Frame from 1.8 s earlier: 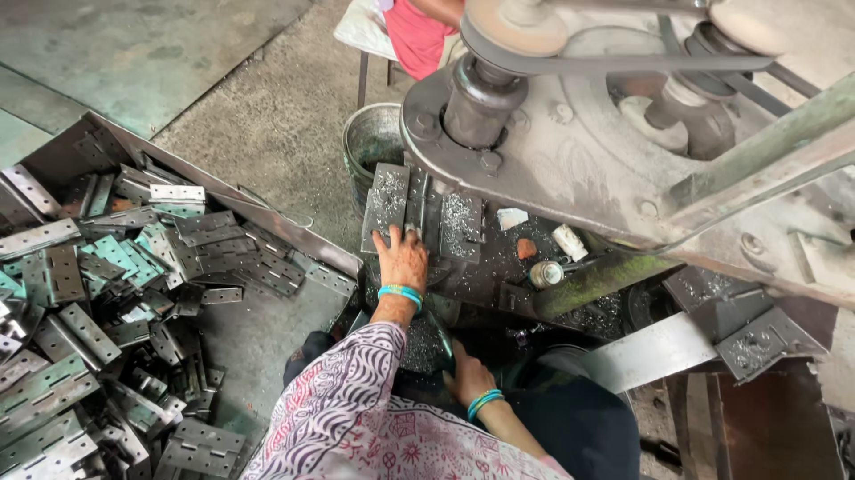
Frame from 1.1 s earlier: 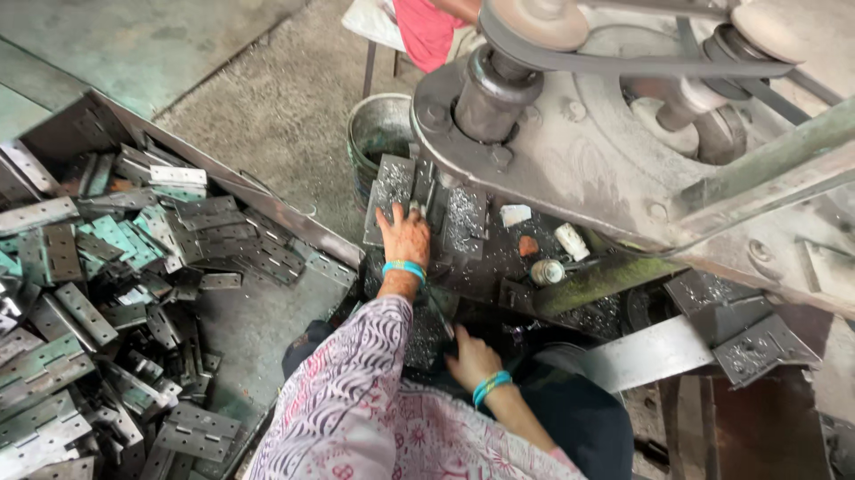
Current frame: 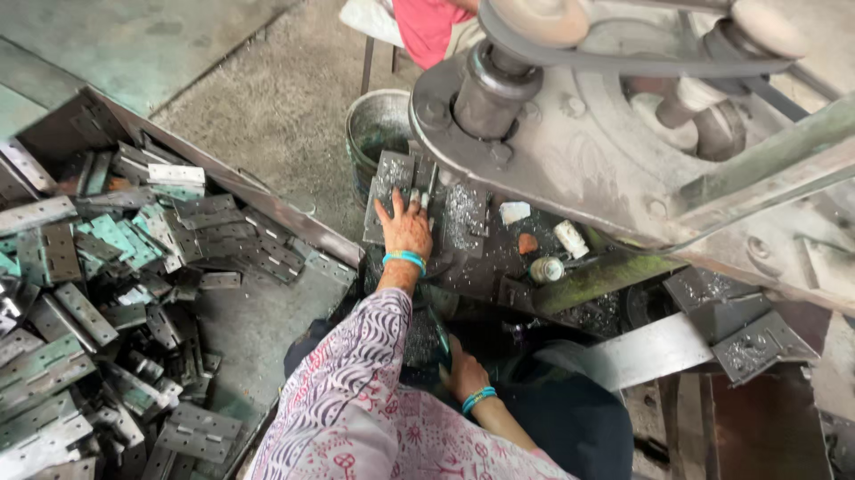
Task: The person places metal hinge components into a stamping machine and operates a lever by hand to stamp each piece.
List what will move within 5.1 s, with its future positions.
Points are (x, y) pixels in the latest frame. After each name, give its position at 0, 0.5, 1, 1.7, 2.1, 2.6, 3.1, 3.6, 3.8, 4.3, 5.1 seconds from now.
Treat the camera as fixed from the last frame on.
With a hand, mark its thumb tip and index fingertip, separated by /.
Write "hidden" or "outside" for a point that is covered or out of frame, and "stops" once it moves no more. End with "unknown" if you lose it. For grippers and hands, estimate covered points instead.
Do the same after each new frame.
dark metal lever handle: (442, 340) (448, 307) (445, 310) (444, 308) (437, 296) (437, 296) (437, 296) (448, 322) (449, 316) (447, 312) (446, 335)
steel hinge: (426, 187) (420, 237) (430, 205) (425, 243) (464, 228) (429, 234) (425, 219) (424, 210) (428, 201) (427, 191) (430, 181)
left hand: (421, 222)/(420, 205) (427, 256)/(420, 248) (428, 239)/(420, 220) (430, 254)/(434, 233) (431, 235)/(428, 214) (424, 248)/(419, 237) (424, 243)/(421, 230) (424, 238)/(421, 225) (424, 226)/(421, 217) (421, 219)/(420, 210) (430, 222)/(422, 205)
right hand: (440, 368)/(452, 336) (451, 341)/(461, 315) (451, 347)/(459, 324) (441, 329)/(456, 299) (476, 246)/(480, 238) (445, 255)/(439, 232) (455, 309)/(468, 296) (450, 359)/(460, 327) (451, 349)/(461, 322) (452, 345)/(463, 312) (445, 363)/(456, 329)

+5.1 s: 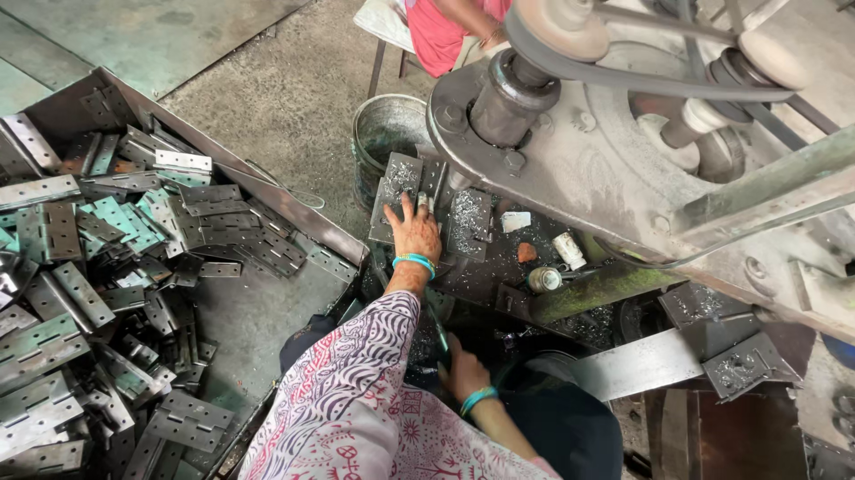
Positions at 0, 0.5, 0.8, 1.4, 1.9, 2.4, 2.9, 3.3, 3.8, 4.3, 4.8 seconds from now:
dark metal lever handle: (442, 340) (448, 312) (437, 302) (440, 299) (438, 304) (438, 304) (438, 302) (435, 317) (434, 321) (433, 316) (431, 339)
steel hinge: (329, 260) (325, 258) (323, 258) (328, 279) (303, 291) (322, 240) (420, 222) (424, 210) (421, 208) stops
steel hinge: (277, 252) (277, 252) (277, 252) (266, 256) (262, 272) stops
left hand: (433, 227)/(426, 210) (368, 229)/(363, 211) (327, 275)/(326, 261) (317, 278)/(318, 273) (294, 300)/(288, 286) (314, 246)/(299, 226) (421, 248)/(413, 231) (416, 243)/(413, 229) (417, 237)/(415, 223) stops
right hand: (440, 367)/(451, 335) (448, 335)/(458, 306) (441, 330)/(451, 295) (444, 327)/(454, 293) (443, 331)/(452, 298) (442, 334)/(451, 301) (439, 336)/(450, 303) (437, 355)/(447, 320) (435, 356)/(446, 322) (434, 350)/(445, 318) (428, 367)/(440, 334)

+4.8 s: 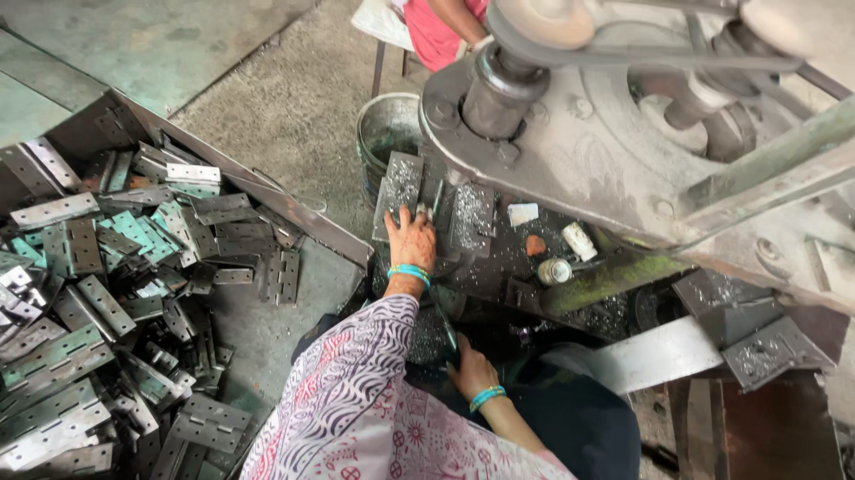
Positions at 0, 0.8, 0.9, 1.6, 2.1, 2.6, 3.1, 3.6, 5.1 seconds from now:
dark metal lever handle: (450, 337) (450, 319) (452, 322) (452, 328) (452, 318) (453, 316) (449, 314) (451, 311) (450, 320)
steel hinge: (434, 203) (433, 191) (436, 187) (431, 212) (427, 222) (425, 229) (423, 232) (423, 233) (428, 217)
left hand: (427, 234)/(426, 222) (432, 228)/(429, 213) (432, 225)/(431, 207) (435, 247)/(425, 235) (424, 263)/(425, 241) (423, 257)/(422, 241) (421, 264)/(423, 249) (421, 263)/(422, 247) (422, 242)/(421, 229)

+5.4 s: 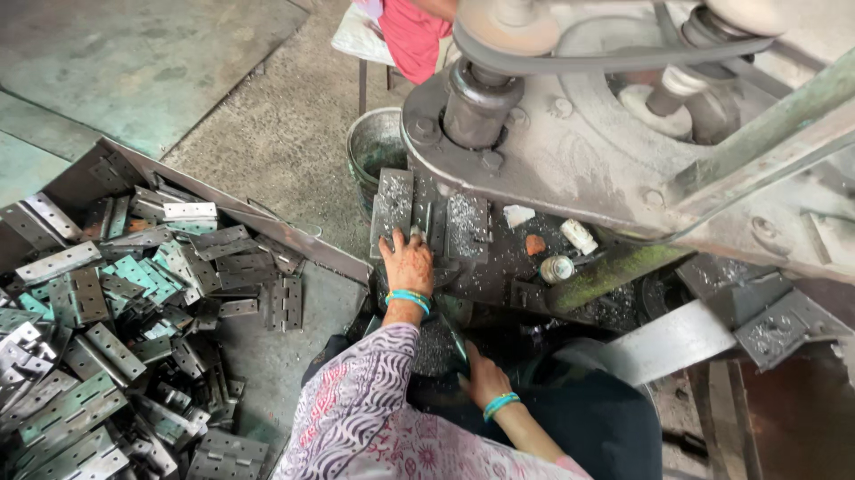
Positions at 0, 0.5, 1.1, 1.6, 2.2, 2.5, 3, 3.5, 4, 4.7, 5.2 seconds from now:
dark metal lever handle: (458, 344) (458, 354) (456, 343) (457, 351) (460, 346) (459, 354) (458, 325) stops
steel hinge: (426, 223) (427, 219) (426, 207) (429, 212) (429, 204) (428, 208) (431, 200) (431, 200) (431, 200) (431, 200) hidden
steel hinge: (285, 303) (285, 303) (285, 303) (285, 303) (285, 303) (285, 303) (281, 294) (264, 306) (278, 314) (323, 277) (439, 241)
left hand: (424, 263)/(422, 251) (426, 248)/(421, 235) (427, 241)/(421, 230) (427, 254)/(422, 241) (431, 243)/(425, 232) (432, 241)/(424, 224) (306, 309)/(285, 299) (291, 322)/(261, 304) (290, 325)/(255, 311) (316, 284)/(316, 257) (444, 277)/(453, 255)
right hand: (461, 376)/(469, 338) (459, 391)/(468, 356) (458, 373)/(466, 340) (459, 380)/(467, 347) (461, 375)/(469, 342) (459, 377)/(468, 346) (466, 352)/(472, 323) (467, 351)/(473, 323) (465, 355)/(474, 329) (456, 360)/(466, 334) (461, 365)/(470, 332)

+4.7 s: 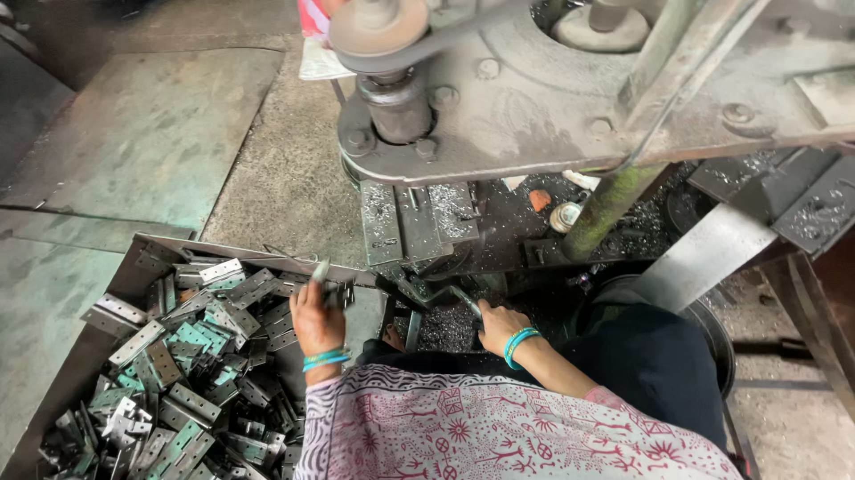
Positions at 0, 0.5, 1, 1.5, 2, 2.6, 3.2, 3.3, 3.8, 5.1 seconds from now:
dark metal lever handle: (466, 301) (472, 304) (478, 308) (476, 310) (480, 316) (484, 321) (478, 308) (479, 316) (475, 297) (478, 300)
steel hinge: (334, 292) (434, 225) (422, 225) (403, 210) (400, 216) (392, 214) (394, 208) (396, 208) (397, 208) (396, 198)
left hand: (329, 300)/(320, 277) (447, 260)/(449, 237) (436, 249)/(417, 235) (423, 242)/(419, 235) (425, 239)/(421, 233) (425, 239)/(420, 232) (424, 235)/(421, 227) (424, 236)/(421, 228) (423, 236)/(421, 228) (424, 223)/(417, 211)

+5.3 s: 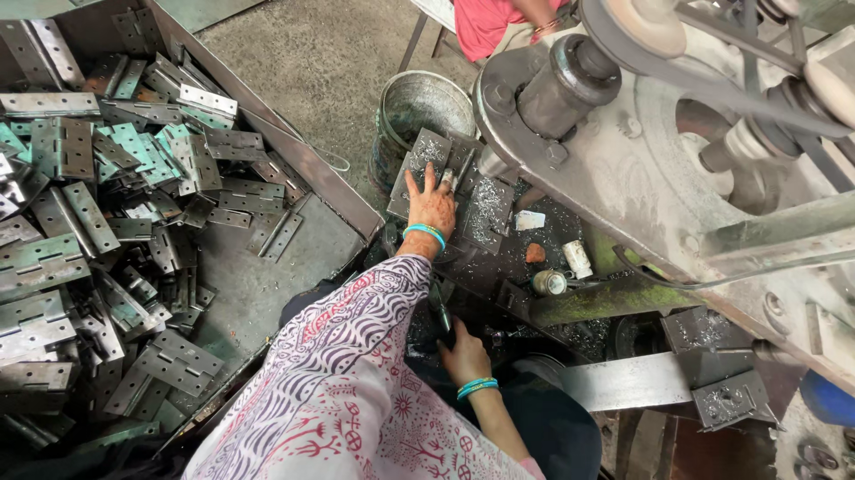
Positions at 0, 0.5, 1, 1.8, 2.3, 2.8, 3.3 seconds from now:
dark metal lever handle: (442, 315) (447, 303) stops
steel hinge: (458, 168) (459, 163) (458, 165) (443, 223) (468, 245) (448, 218) (445, 202)
left hand: (451, 203)/(450, 185) (451, 202)/(449, 186) (450, 204)/(451, 186) (435, 244)/(435, 233) (448, 229)/(453, 215) (445, 228)/(438, 210) (436, 231)/(435, 221)
right hand: (438, 342)/(454, 314) (447, 336)/(460, 308) (441, 341)/(455, 314) (441, 341)/(455, 316) (481, 262)/(492, 250) (457, 252)/(460, 237) (450, 332)/(463, 295)

